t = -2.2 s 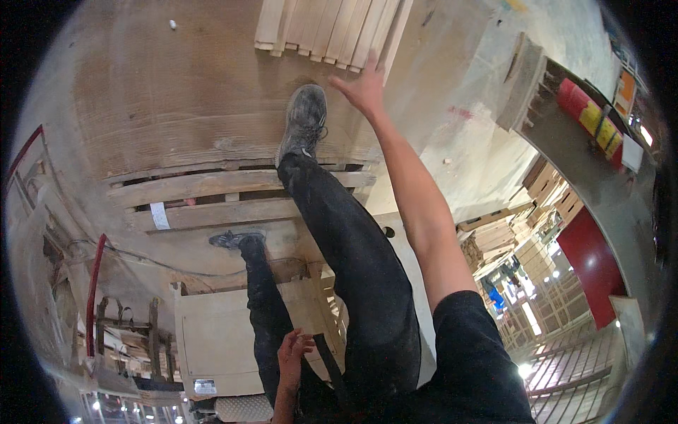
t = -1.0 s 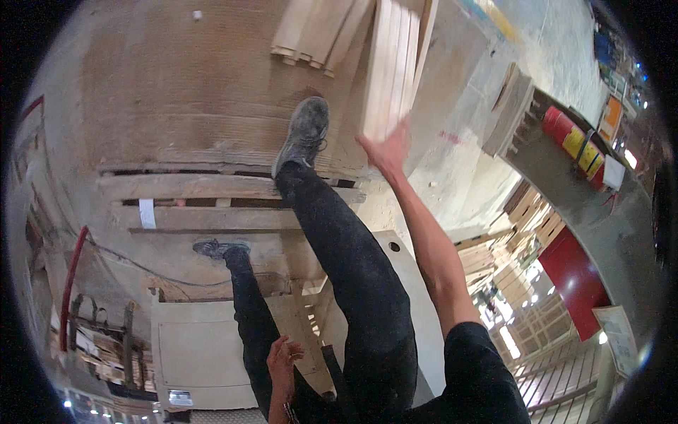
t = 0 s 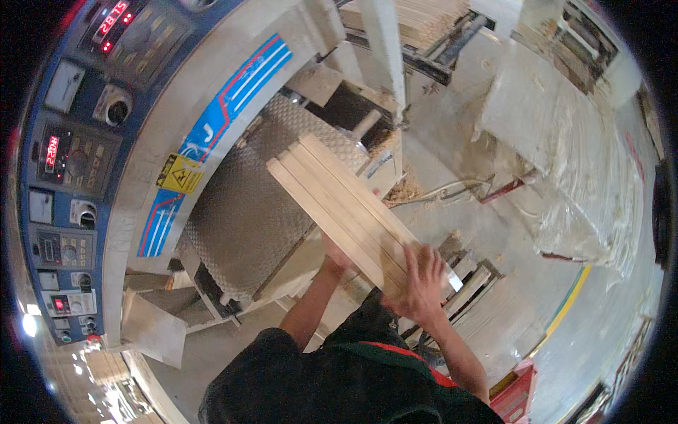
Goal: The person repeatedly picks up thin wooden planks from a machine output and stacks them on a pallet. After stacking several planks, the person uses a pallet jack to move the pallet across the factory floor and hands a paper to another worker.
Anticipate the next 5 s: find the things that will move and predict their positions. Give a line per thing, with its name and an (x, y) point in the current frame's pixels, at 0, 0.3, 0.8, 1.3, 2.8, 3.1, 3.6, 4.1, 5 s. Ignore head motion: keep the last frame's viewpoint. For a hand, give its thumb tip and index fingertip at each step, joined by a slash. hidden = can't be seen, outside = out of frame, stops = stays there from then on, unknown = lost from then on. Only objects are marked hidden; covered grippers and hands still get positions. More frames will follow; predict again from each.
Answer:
bundle of thin wooden planks: (355, 217) (298, 184) (281, 165) (307, 161) stops
bundle of thin wooden planks: (466, 389) (466, 389) (466, 389) (466, 389) (459, 392) (458, 393) (436, 387) (468, 288) (288, 188)
left hand: (333, 216)/(366, 194) (301, 220)/(335, 193) (311, 221)/(340, 201) (394, 244)/(410, 250) (403, 368)/(404, 362) (404, 367)/(404, 361) (386, 351)/(387, 345) (412, 279)/(436, 288) (317, 230)/(344, 213)
right hand: (389, 301)/(412, 246) (327, 243)/(347, 192) (308, 217)/(318, 170) (410, 262)/(429, 244) (449, 375)/(448, 392) (441, 376)/(441, 392) (411, 401)/(406, 393) (433, 365)/(457, 330) (324, 242)/(334, 198)

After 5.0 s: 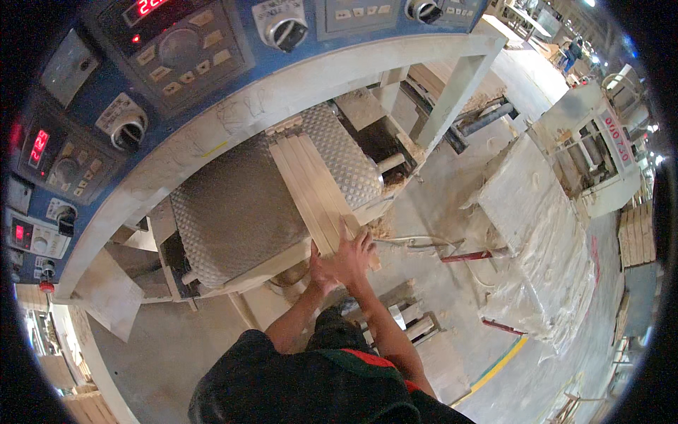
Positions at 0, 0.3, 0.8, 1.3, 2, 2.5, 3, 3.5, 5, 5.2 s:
bundle of thin wooden planks: (316, 196) (314, 189) (315, 180) (317, 182) (336, 186) hidden hidden hidden hidden hidden
left hand: (313, 241)/(343, 234) (312, 240)/(347, 231) (315, 237)/(340, 225) (351, 262)/(364, 253) (377, 281)/(382, 290) (420, 362)/(411, 361) (425, 417)/(417, 411) (414, 415)/(409, 411) (405, 412)/(408, 411) (402, 414)/(408, 413)
right hand: (320, 256)/(345, 219) (319, 244)/(342, 210) (310, 236)/(334, 204) (302, 229)/(331, 198) (394, 299)/(410, 291) outside outside (405, 411)/(400, 418) (390, 418)/(387, 420) (388, 419)/(383, 421)

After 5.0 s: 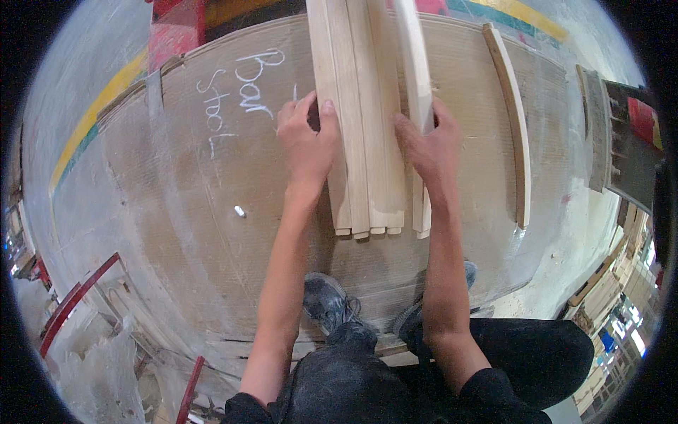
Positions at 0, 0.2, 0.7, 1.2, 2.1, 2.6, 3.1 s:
bundle of thin wooden planks: (360, 111) (366, 110) (370, 112) (372, 112) (344, 29) (347, 43) (350, 40)
single thin wooden plank: (515, 119) (515, 119) (518, 117) (424, 104) (386, 17) (398, 36) (403, 31)
left hand: (328, 105)/(315, 95) (346, 107)/(316, 90) (355, 121)/(315, 89) (355, 124)/(316, 95) (323, 33)/(288, 10) outside outside
right hand: (402, 114)/(415, 106) (410, 111)/(430, 104) (519, 132)/(538, 136) (437, 94)/(442, 99) (377, 11)/(400, 2) outside outside

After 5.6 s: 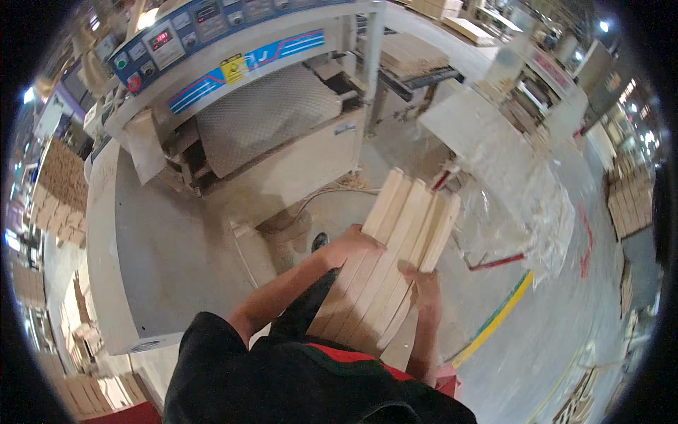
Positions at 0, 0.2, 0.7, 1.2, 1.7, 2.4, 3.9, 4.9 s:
bundle of thin wooden planks: (387, 263) (338, 163) (311, 124) (305, 119) (309, 112) (309, 115) (301, 103) (296, 102)
single thin wooden plank: (424, 273) (375, 169) (336, 128) (325, 119) (328, 113) (326, 117) (318, 105) (312, 103)
left hand: (382, 251)/(384, 239) (331, 152)/(335, 149) (298, 118)/(304, 124) (276, 122)/(288, 120) (282, 116)/(291, 111) (285, 126)/(295, 118) (283, 131)/(295, 130) (277, 123)/(289, 124)
right hand: (405, 269)/(409, 258) (355, 163)/(356, 154) (321, 122)/(319, 124) (312, 112)/(310, 119) (316, 106)/(315, 114) (328, 110)/(322, 121) (332, 113)/(321, 122) (325, 111)/(316, 122)

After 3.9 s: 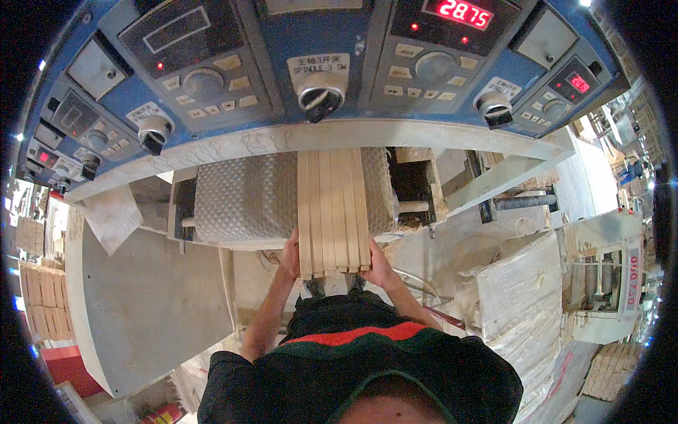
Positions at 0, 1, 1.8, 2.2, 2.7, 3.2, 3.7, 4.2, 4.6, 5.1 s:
bundle of thin wooden planks: (333, 210) (325, 206) (325, 194) (330, 178) (330, 178) (330, 178) hidden hidden hidden hidden
single thin wooden plank: (361, 208) (354, 202) (354, 192) (351, 187) hidden hidden hidden hidden hidden hidden
left hand: (294, 228)/(314, 226) (288, 221)/(308, 218) (283, 230)/(308, 220) (282, 216)/(301, 205) (288, 209)/(301, 216) (367, 262)/(365, 265) (381, 337)/(383, 333) (358, 337)/(375, 329) (355, 336)/(367, 338) (352, 341)/(361, 346)
right hand: (370, 236)/(350, 238) (364, 227)/(346, 231) (357, 232)/(346, 235) (361, 239)/(351, 239) (374, 240)/(363, 238) (384, 304)/(380, 305) (319, 384)/(317, 380) (294, 388)/(293, 383) (296, 383)/(296, 378) (297, 377)/(296, 371)

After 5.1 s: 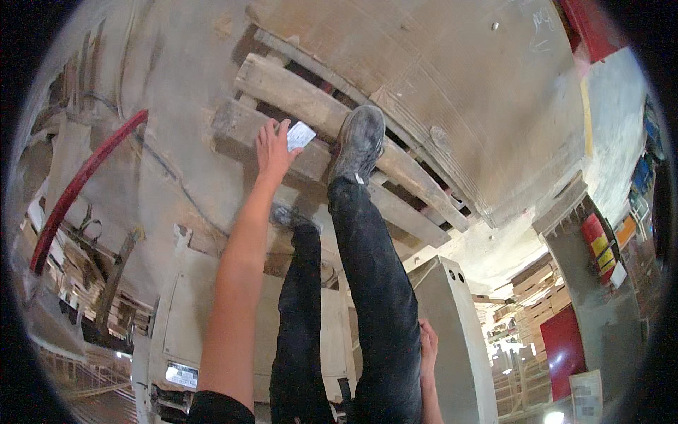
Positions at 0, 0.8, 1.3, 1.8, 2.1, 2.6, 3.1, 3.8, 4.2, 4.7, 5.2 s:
white paper slip: (299, 137) (97, 250) hidden hidden hidden hidden hidden hidden hidden hidden hidden
left hand: (296, 147)/(287, 123) (94, 241)/(89, 207) unknown
right hand: (420, 330)/(409, 326) (555, 305)/(550, 291) unknown

